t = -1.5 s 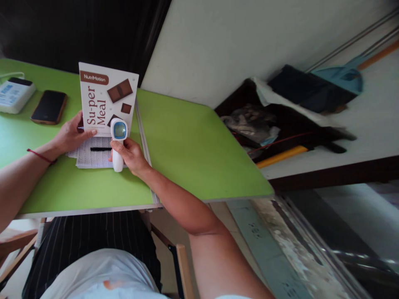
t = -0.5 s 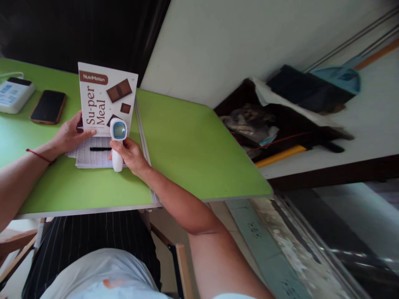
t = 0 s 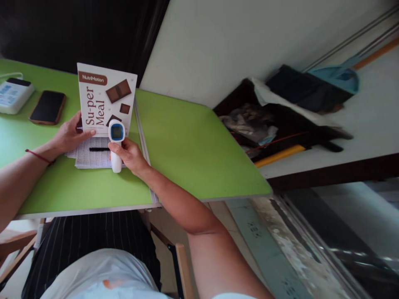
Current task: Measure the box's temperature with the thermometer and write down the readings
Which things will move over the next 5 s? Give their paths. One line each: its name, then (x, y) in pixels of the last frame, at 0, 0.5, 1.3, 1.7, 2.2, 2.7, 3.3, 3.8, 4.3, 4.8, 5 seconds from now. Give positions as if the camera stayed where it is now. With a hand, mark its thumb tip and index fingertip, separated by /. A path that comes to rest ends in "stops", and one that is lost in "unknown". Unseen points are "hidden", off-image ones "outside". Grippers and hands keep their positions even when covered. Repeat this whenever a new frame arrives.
white Super Meal box: (107, 100) (107, 100) (108, 100) (103, 100) (98, 100) stops
white and blue infrared thermometer: (116, 145) (116, 145) (128, 136) (143, 131) (140, 134) (143, 138) stops
black pen: (106, 149) (106, 149) (106, 149) (106, 149) (106, 149) (111, 150) (142, 161) (139, 166) stops
left hand: (99, 132)/(92, 119) (99, 132)/(92, 118) (97, 132)/(86, 105) unknown
right hand: (107, 143)/(113, 148) (108, 142)/(112, 148) (120, 136)/(123, 138) (141, 140)/(143, 128) (142, 142)/(140, 132) (122, 153)/(122, 154) (129, 156)/(130, 155) (125, 164)/(130, 168) stops

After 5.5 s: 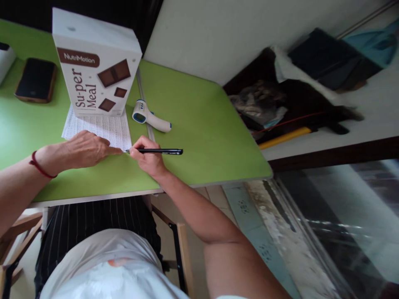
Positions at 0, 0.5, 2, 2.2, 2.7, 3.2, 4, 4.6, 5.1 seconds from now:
black pen: (154, 151) (155, 150) (158, 149) (157, 149) (158, 149) (157, 149) (132, 99) (104, 129) (102, 133)
left hand: (101, 147)/(117, 151) (99, 149)/(121, 149) (99, 149)/(120, 149) (98, 149)/(120, 149) (100, 148)/(118, 149) (100, 149)/(117, 149) (95, 138)/(101, 144) (63, 94)/(61, 83) (90, 102)/(74, 79)
right hand: (129, 148)/(135, 153) (130, 147)/(136, 153) (134, 147)/(137, 152) (133, 147)/(137, 152) (133, 146)/(138, 152) (132, 147)/(137, 152) (131, 114)/(130, 114) (119, 134)/(118, 139) (143, 123)/(145, 109)

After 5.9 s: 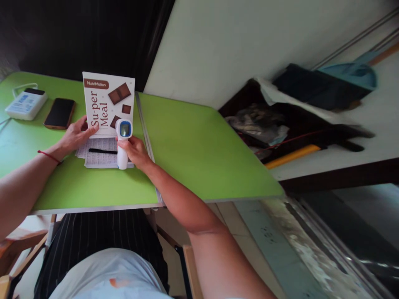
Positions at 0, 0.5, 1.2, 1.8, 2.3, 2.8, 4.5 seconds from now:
white Super Meal box: (109, 105) (109, 106) (109, 106) (109, 105) (101, 95) (83, 80) (97, 93)
white and blue infrared thermometer: (123, 143) (122, 144) (123, 144) (126, 143) (145, 134) (162, 145) (162, 145)
black pen: (108, 152) (108, 152) (108, 152) (108, 152) (108, 152) (108, 152) (150, 147)
white paper notepad: (106, 151) (106, 151) (106, 151) (106, 151) (106, 151) (106, 151) (118, 164)
left hand: (100, 128)/(97, 122) (101, 132)/(97, 123) (101, 133)/(98, 124) (101, 132)/(96, 121) (95, 123)/(76, 104) (86, 114)/(64, 98) (100, 144)/(101, 129)
right hand: (117, 141)/(117, 145) (116, 140)/(119, 147) (116, 140)/(119, 147) (117, 141)/(122, 148) (138, 140)/(141, 137) (129, 142)/(127, 137) (147, 129)/(145, 130)

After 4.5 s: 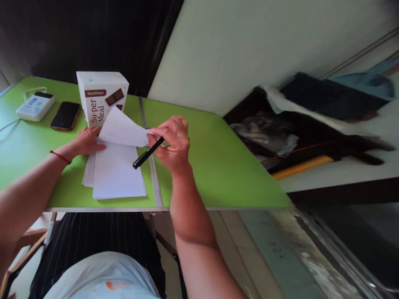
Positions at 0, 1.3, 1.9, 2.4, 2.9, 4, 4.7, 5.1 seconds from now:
black pen: (150, 151) (131, 155) (150, 154) (178, 142) hidden (141, 142) (131, 153) (136, 142)
white paper notepad: (118, 166) (118, 171) (116, 165) (123, 160) (119, 177) (126, 175) stops
right hand: (148, 133)/(146, 134) (127, 137)/(128, 137) (136, 137)/(142, 133) (155, 123)/(157, 124) (132, 141)/(133, 146) (124, 138)/(123, 139) (121, 147)/(116, 144) (122, 137)/(122, 139)

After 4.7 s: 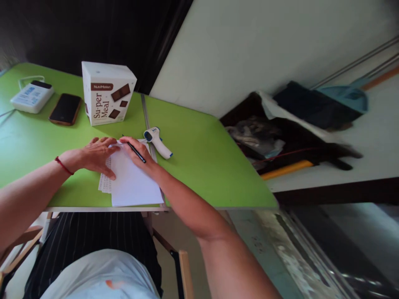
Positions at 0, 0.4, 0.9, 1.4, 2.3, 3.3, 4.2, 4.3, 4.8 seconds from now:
black pen: (134, 150) (140, 139) (134, 142) (132, 143) (133, 141) stops
left hand: (113, 179)/(120, 149) (114, 167)/(117, 154) (112, 149)/(112, 143) stops
right hand: (123, 144)/(118, 140) (125, 134)/(125, 136) (119, 141)/(124, 145) stops

